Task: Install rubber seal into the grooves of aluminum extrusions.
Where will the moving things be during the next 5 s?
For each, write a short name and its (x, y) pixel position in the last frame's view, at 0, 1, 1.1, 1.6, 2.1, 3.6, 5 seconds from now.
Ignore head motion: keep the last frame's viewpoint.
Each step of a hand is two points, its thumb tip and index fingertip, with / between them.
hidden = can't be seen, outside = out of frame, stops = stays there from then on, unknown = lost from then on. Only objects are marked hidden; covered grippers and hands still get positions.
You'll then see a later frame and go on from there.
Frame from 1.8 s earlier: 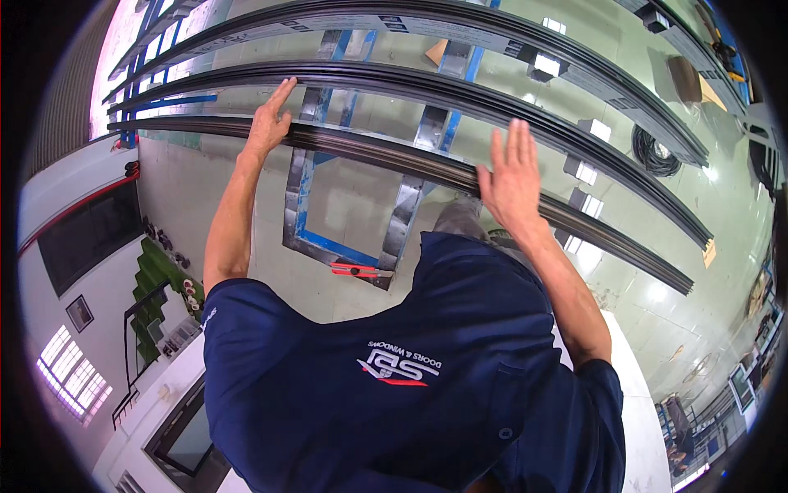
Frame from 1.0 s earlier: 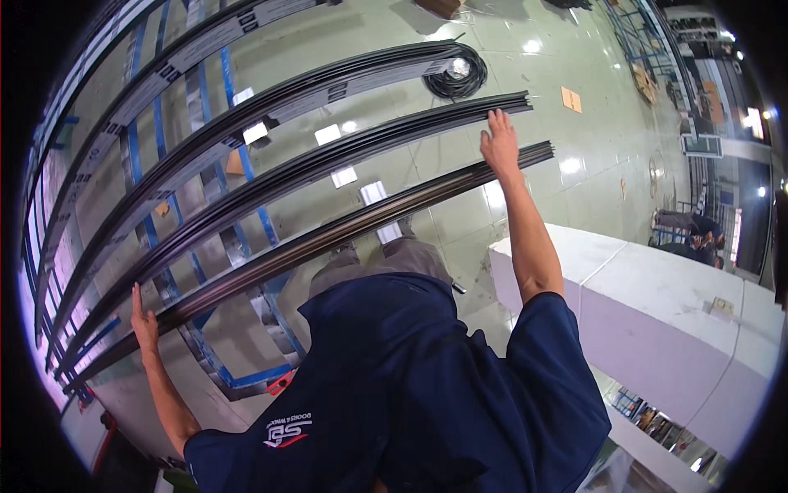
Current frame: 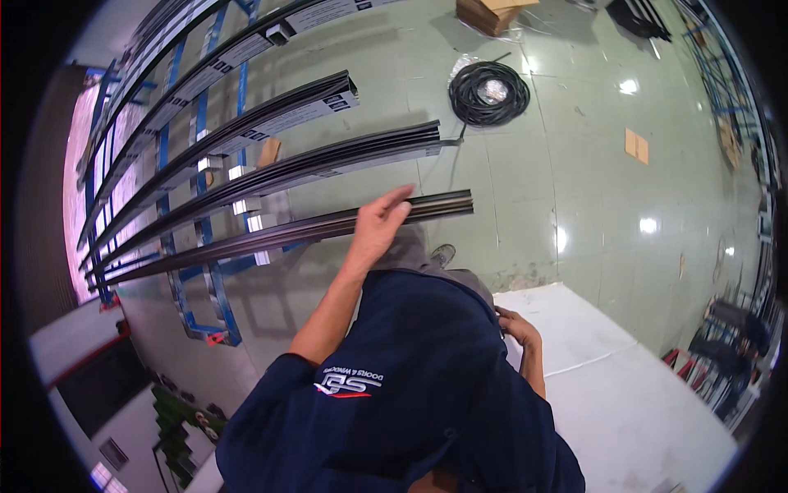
black rubber seal strip: (488, 95) (453, 122) (457, 122) (469, 132) (471, 128) hidden (473, 138)
metal scissors: (499, 314) (594, 119) (590, 101) (524, 44) (426, 77) (447, 142) (440, 96)
left hand: (404, 205)/(407, 188) (445, 156)/(446, 154) (445, 156)/(446, 155) (444, 152)/(446, 154) (452, 160)/(454, 158) unknown
right hand: (495, 321)/(491, 309) (605, 118)/(580, 116) (603, 95)/(582, 101) (545, 35)/(538, 42) (425, 52)/(407, 56) (444, 102)/(436, 100) (441, 71)/(442, 65)

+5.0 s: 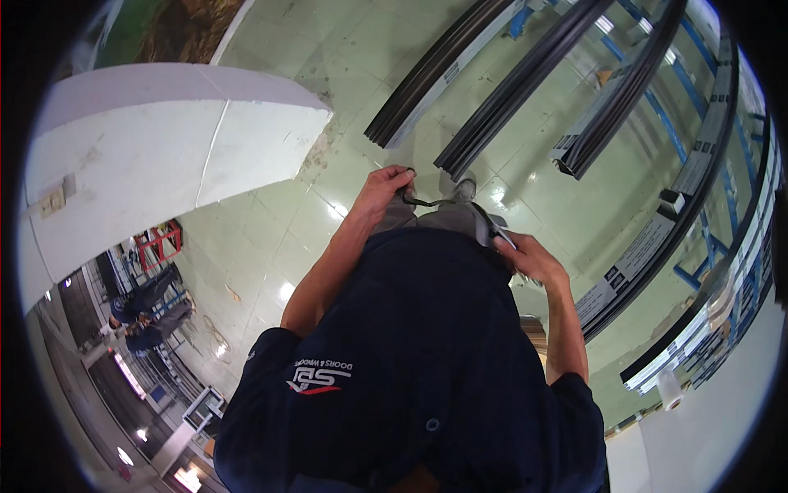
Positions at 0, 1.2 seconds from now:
black rubber seal strip: (425, 202) (405, 213)
left hand: (413, 174)/(416, 178) (391, 200)/(392, 205)
right hand: (496, 244)/(502, 253) (374, 276)/(384, 277)

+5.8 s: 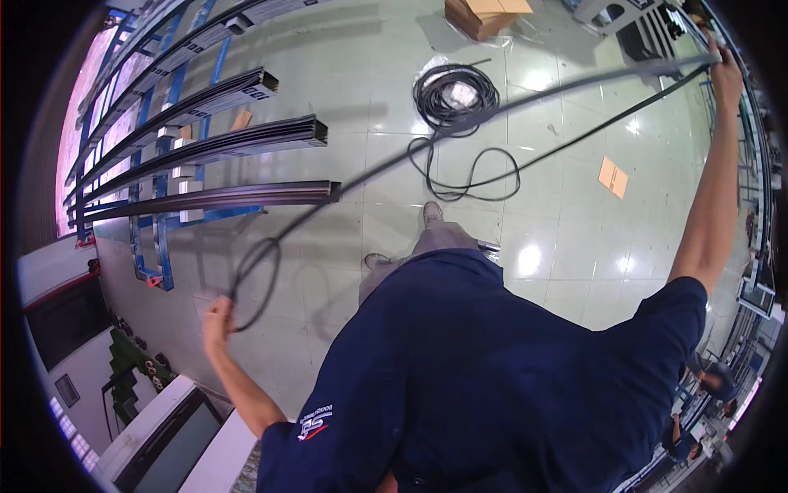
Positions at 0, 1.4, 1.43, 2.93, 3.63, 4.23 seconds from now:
black rubber seal strip: (462, 127) (484, 173) (484, 174) (526, 233) (283, 222) (218, 186)
left hand: (226, 296)/(229, 308) (471, 195)/(468, 183) (472, 194)/(468, 183) (394, 231)/(393, 223) (212, 234)/(224, 222) (146, 215)/(151, 212)

